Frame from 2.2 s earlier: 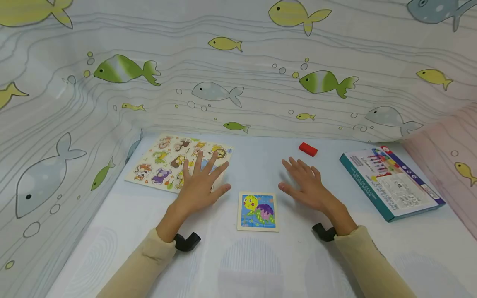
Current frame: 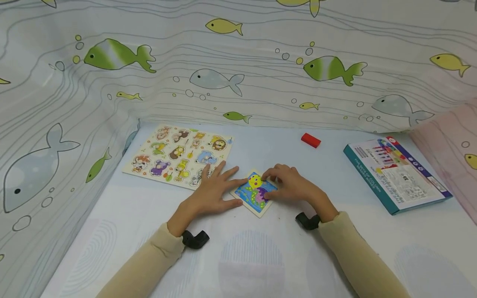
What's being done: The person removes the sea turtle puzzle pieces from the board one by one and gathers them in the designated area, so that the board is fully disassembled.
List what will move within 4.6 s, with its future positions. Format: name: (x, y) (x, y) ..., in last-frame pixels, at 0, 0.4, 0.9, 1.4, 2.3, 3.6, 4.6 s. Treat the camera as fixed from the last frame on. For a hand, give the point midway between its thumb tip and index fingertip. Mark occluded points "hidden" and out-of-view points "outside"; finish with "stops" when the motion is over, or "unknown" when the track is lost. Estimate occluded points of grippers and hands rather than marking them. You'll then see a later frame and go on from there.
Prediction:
yellow and blue turtle face puzzle piece: (254, 180) (254, 179) (254, 180) (254, 179) (254, 179) (255, 169) (261, 161)
right hand: (259, 189) (253, 181) (252, 182) (251, 183) (251, 183) (251, 172) (258, 162)

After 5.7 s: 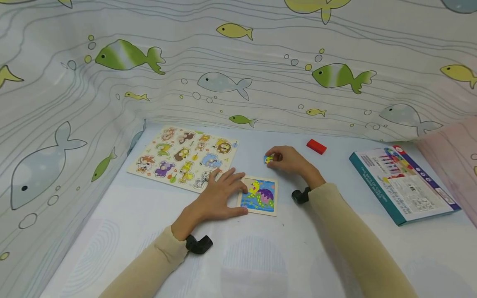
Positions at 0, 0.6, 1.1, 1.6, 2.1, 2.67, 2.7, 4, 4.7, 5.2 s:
yellow and blue turtle face puzzle piece: (268, 159) (266, 153) stops
right hand: (263, 162) (260, 153) (260, 150) (263, 148) (272, 164) (270, 178) (269, 179) (255, 187) (256, 191) (258, 190)

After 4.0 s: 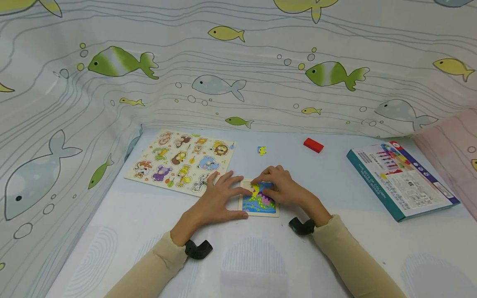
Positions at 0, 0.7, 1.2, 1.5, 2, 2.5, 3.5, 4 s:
blue puzzle piece with yellow patch: (259, 187) (259, 190) (259, 191) (259, 191) (259, 189) (260, 188) (259, 187) (263, 177)
right hand: (253, 189) (254, 192) (256, 191) (256, 190) (254, 188) (255, 190) (255, 188) (258, 178)

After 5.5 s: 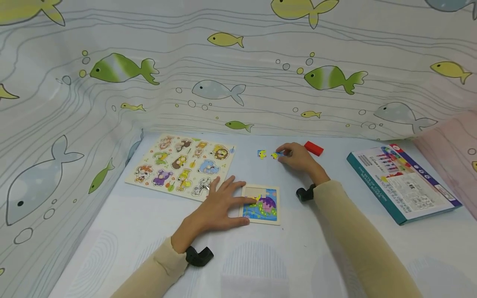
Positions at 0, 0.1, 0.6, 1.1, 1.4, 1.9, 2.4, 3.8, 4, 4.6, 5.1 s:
right hand: (274, 156) (273, 156) (273, 154) (273, 154) (274, 154) (278, 156) (271, 183) (267, 199) (267, 199) (266, 194) (265, 193)

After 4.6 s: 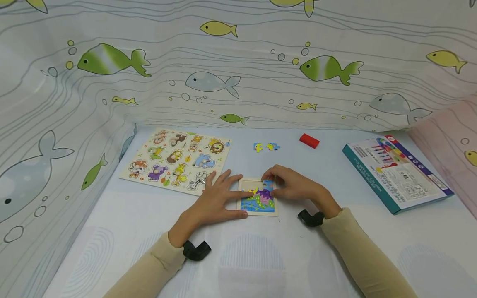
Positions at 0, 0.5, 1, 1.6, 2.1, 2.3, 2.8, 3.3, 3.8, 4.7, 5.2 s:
blue corner puzzle piece: (268, 185) (268, 185) (269, 184) (272, 178) (286, 168) (288, 165) (289, 160) (289, 158) (289, 150) stops
right hand: (262, 188) (262, 187) (263, 186) (268, 180) (282, 169) (284, 165) (285, 159) (283, 159) (284, 152) (284, 148) (274, 159)

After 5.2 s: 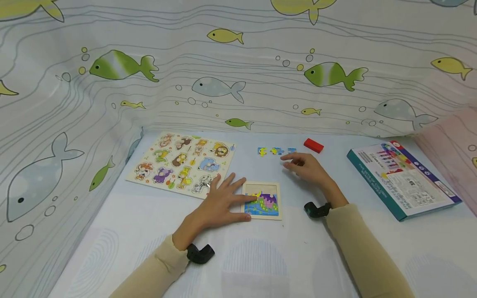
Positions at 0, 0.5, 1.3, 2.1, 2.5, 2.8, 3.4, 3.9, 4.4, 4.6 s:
left hand: (249, 209) (246, 209) (245, 206) (245, 205) (244, 201) (244, 201) unknown
right hand: (279, 163) (264, 182) (252, 197) (252, 198) (251, 198) (252, 198) (248, 200) stops

